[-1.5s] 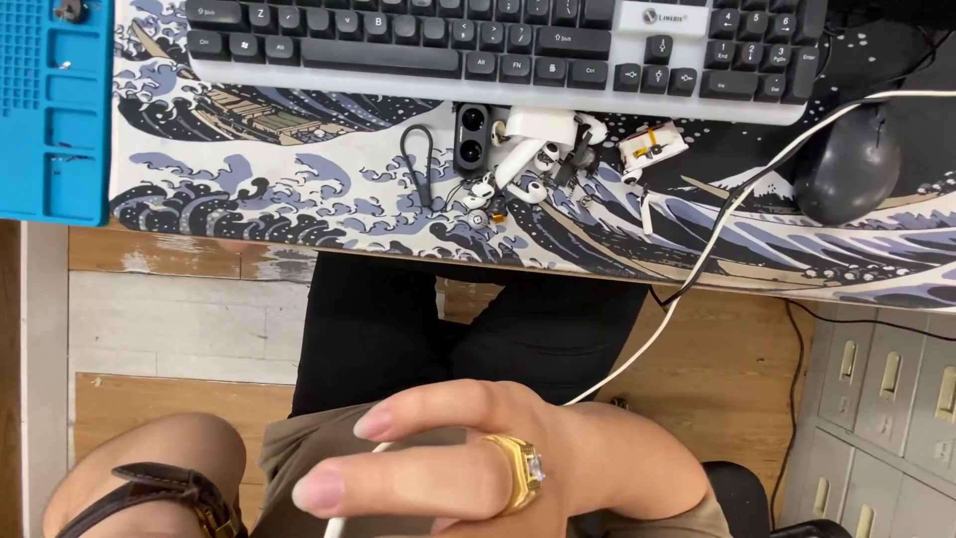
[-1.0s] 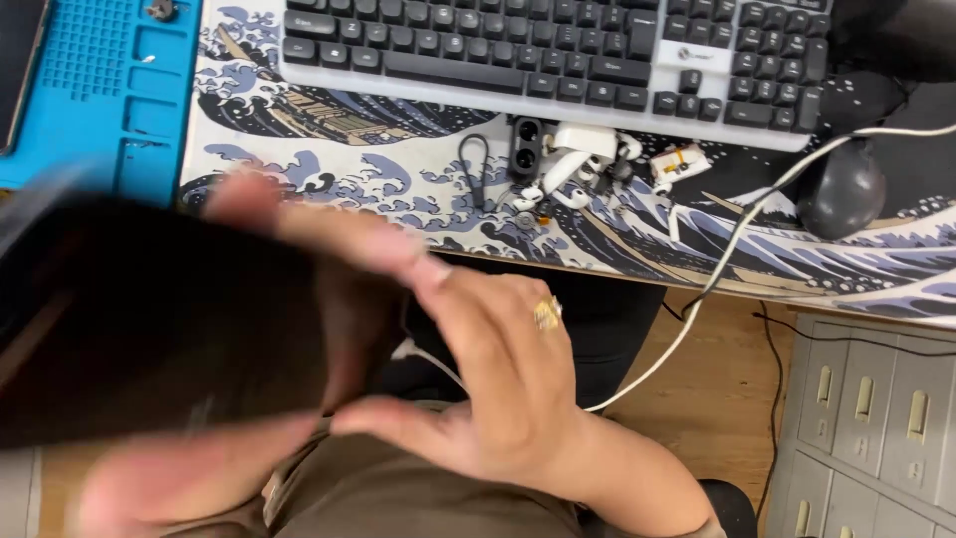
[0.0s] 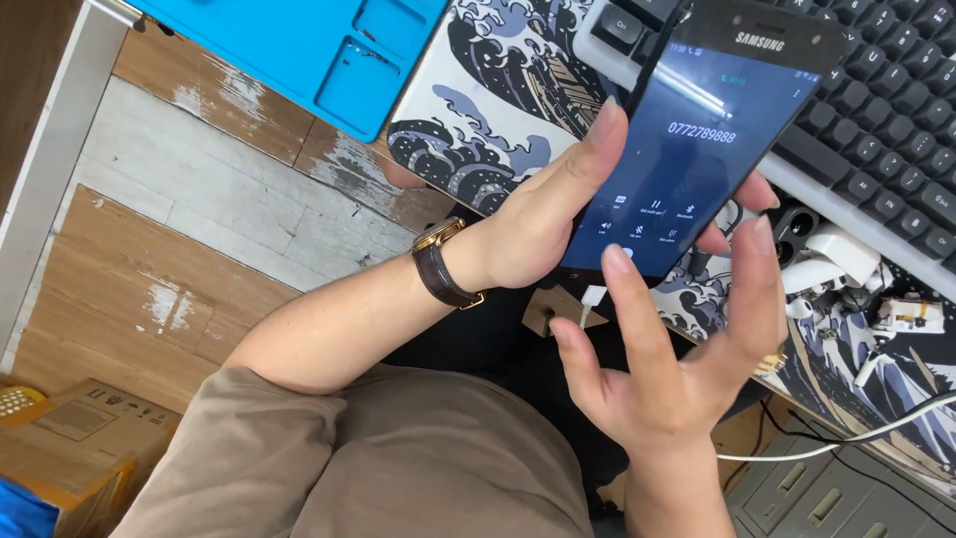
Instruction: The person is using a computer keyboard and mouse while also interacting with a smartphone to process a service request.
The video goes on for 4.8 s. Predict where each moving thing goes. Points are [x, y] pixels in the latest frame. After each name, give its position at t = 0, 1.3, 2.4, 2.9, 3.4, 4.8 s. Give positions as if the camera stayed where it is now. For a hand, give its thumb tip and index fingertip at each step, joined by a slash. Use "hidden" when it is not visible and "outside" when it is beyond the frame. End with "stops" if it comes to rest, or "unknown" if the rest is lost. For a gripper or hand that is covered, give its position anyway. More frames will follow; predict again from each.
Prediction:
black Samsung smartphone: [695, 149] [681, 151] outside outside stops
left hand: [610, 149]/[666, 119] [596, 105]/[719, 185] [836, 483]/outside [752, 92]/[789, 13] [739, 67]/[767, 0] [725, 94]/[758, 25]
right hand: [565, 326]/[617, 251] [626, 330]/[640, 288] outside outside unknown

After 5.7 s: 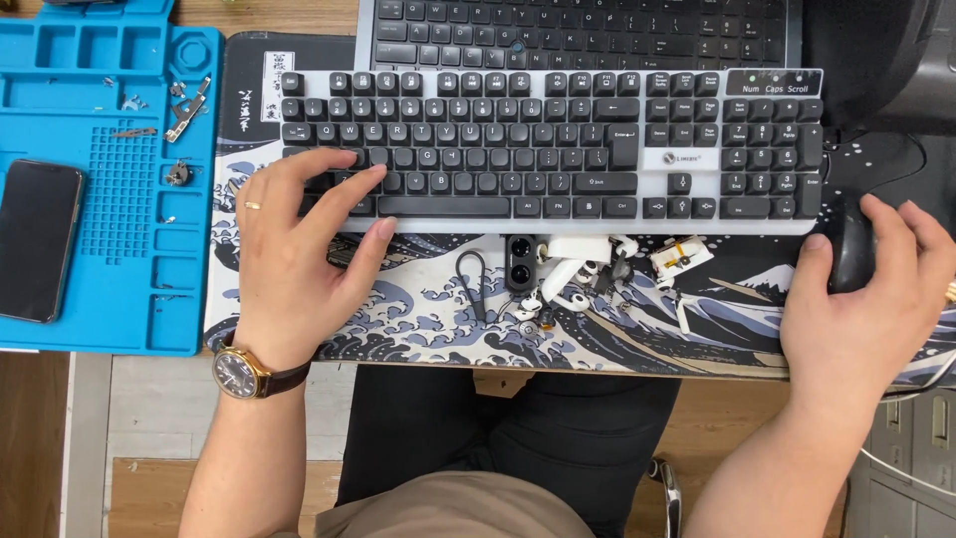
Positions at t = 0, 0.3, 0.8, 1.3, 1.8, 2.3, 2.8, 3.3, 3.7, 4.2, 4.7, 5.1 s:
left hand: [386, 217]/[380, 174] [385, 215]/[377, 175] [412, 225]/[379, 166] [416, 204]/[374, 141] [433, 226]/[397, 160] [424, 220]/[398, 157] [409, 210]/[383, 162] [411, 225]/[386, 172] [416, 220]/[386, 182] [451, 248]/[429, 169] [422, 217]/[391, 154] [419, 215]/[394, 163]
right hand: [823, 239]/[865, 201] [822, 241]/[867, 204] [527, 222]/[533, 181] [463, 209]/[480, 191] [484, 203]/[508, 146] [530, 180]/[553, 115] [451, 215]/[484, 160] [430, 243]/[454, 190] [463, 207]/[501, 139] [485, 185]/[520, 136] [516, 182]/[553, 115] [539, 178]/[554, 130]

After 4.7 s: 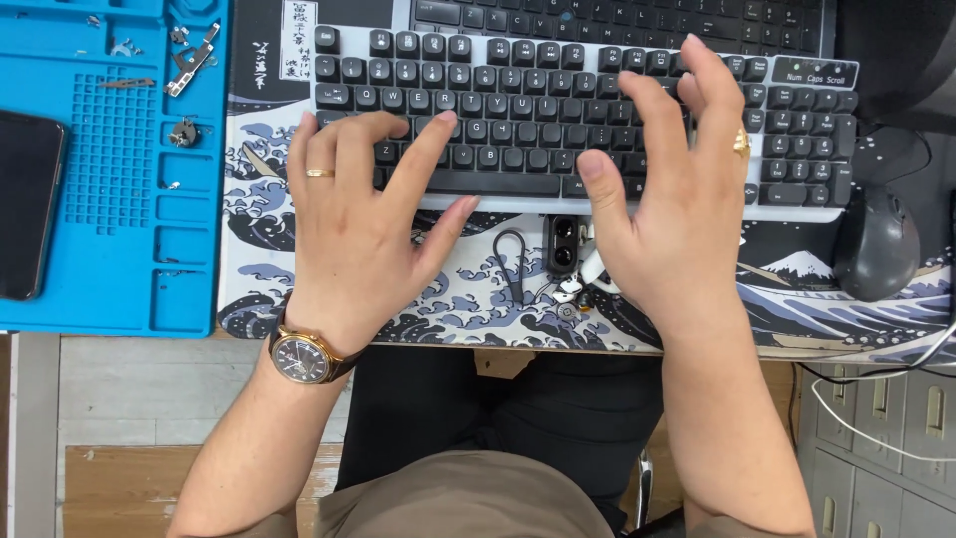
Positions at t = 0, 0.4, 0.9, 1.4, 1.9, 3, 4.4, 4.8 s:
left hand: [471, 190]/[447, 120] [469, 187]/[447, 130] [471, 178]/[453, 124] [460, 183]/[442, 130] [451, 179]/[427, 130] [469, 187]/[446, 128] [477, 197]/[445, 128] [476, 194]/[445, 131]
right hand: [588, 156]/[621, 87] [624, 153]/[627, 103] unknown

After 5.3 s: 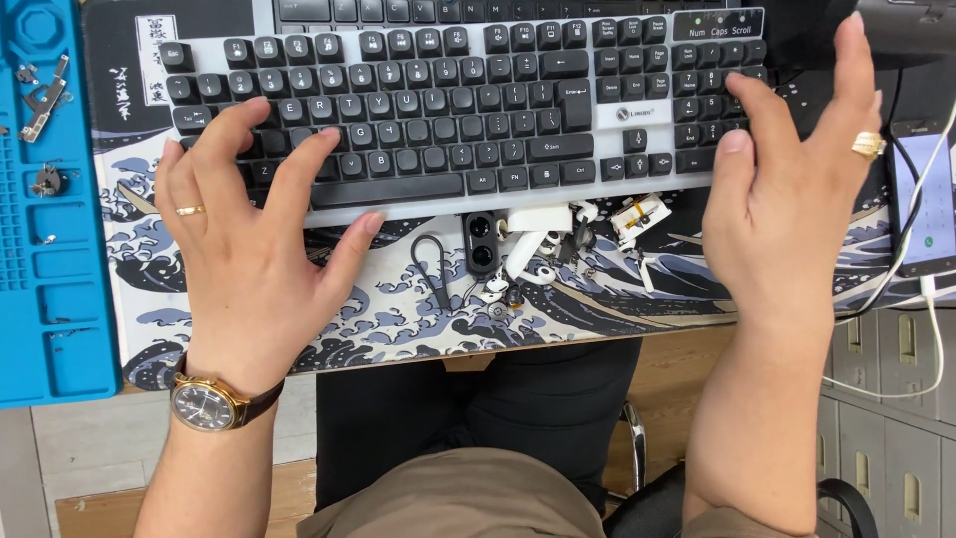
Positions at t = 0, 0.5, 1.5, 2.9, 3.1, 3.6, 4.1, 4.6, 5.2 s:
left hand: [376, 205]/[330, 141] [374, 207]/[329, 140] [374, 204]/[331, 140] [347, 194]/[303, 143] [343, 197]/[303, 147] [360, 208]/[322, 163] [357, 201]/[317, 162] [370, 193]/[319, 118] [366, 194]/[312, 124]
right hand: [753, 131]/[738, 90] [719, 152]/[687, 121] [728, 127]/[715, 71] [451, 225]/[440, 169] [438, 217]/[430, 166] [356, 214]/[390, 135] [386, 249]/[401, 191] [381, 231]/[407, 147] [467, 172]/[488, 63]

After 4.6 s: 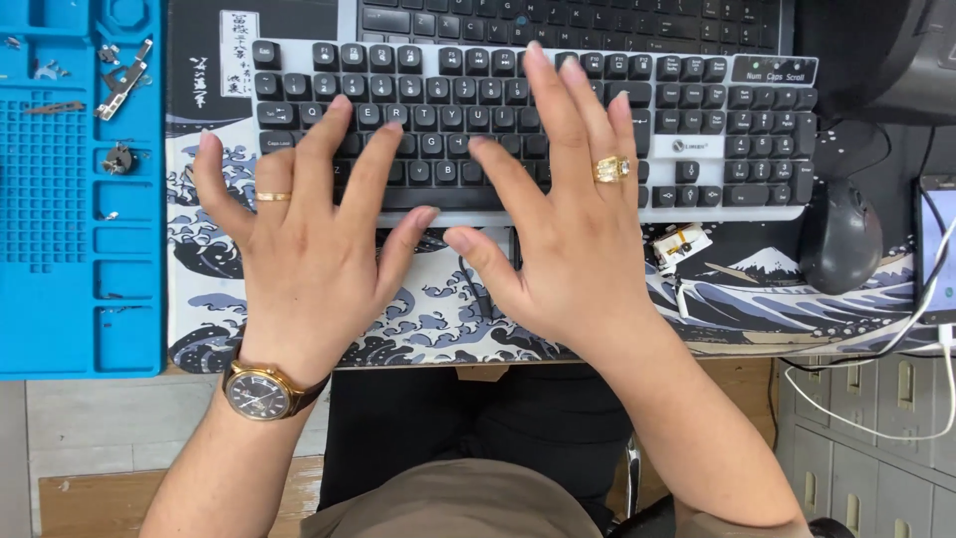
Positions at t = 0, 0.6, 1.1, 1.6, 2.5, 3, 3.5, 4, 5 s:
left hand: [438, 200]/[393, 124] [431, 200]/[388, 129] [432, 196]/[396, 131] [408, 189]/[373, 169] [410, 190]/[375, 150] [430, 191]/[364, 151] [409, 197]/[374, 172] [449, 228]/[384, 116] [443, 215]/[390, 176]
right hand: [450, 237]/[473, 158] [533, 188]/[568, 88] [495, 238]/[512, 172] [516, 220]/[526, 168] [550, 186]/[599, 93] [552, 193]/[585, 120] [468, 257]/[476, 189] [522, 196]/[558, 120] [456, 245]/[477, 183]

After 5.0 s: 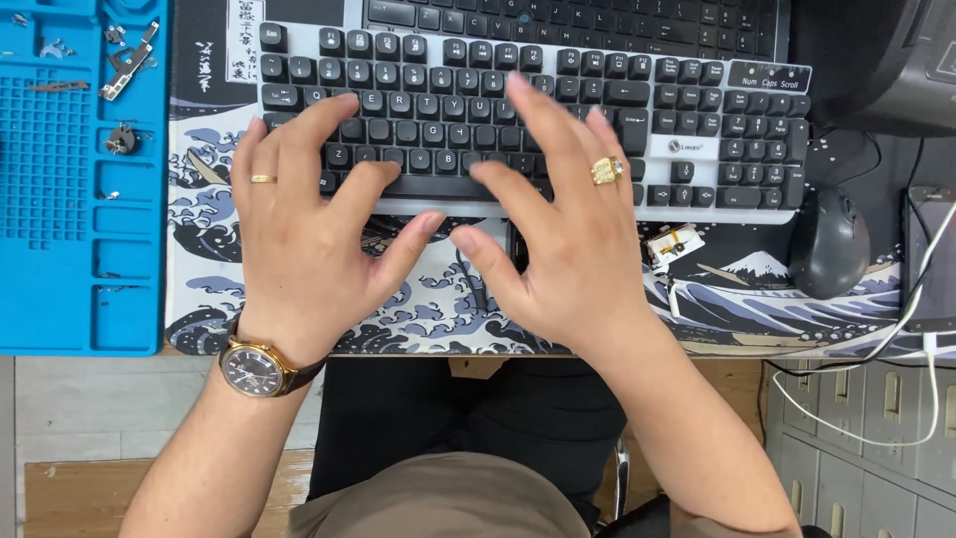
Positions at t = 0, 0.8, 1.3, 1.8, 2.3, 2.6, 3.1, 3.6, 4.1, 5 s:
left hand: [445, 203]/[395, 163] [455, 209]/[380, 117] [450, 204]/[392, 114] [416, 176]/[376, 120] [444, 196]/[408, 119] [427, 186]/[399, 152] [432, 194]/[393, 134] [415, 176]/[383, 128] [418, 176]/[380, 166] [455, 221]/[423, 128]
right hand: [457, 233]/[480, 173] [490, 239]/[505, 188] [519, 211]/[549, 138] [498, 220]/[508, 176] [504, 219]/[513, 173] [503, 223]/[512, 180] [523, 167]/[571, 78] [562, 182]/[579, 95] [515, 227]/[527, 163] [497, 180]/[526, 112]

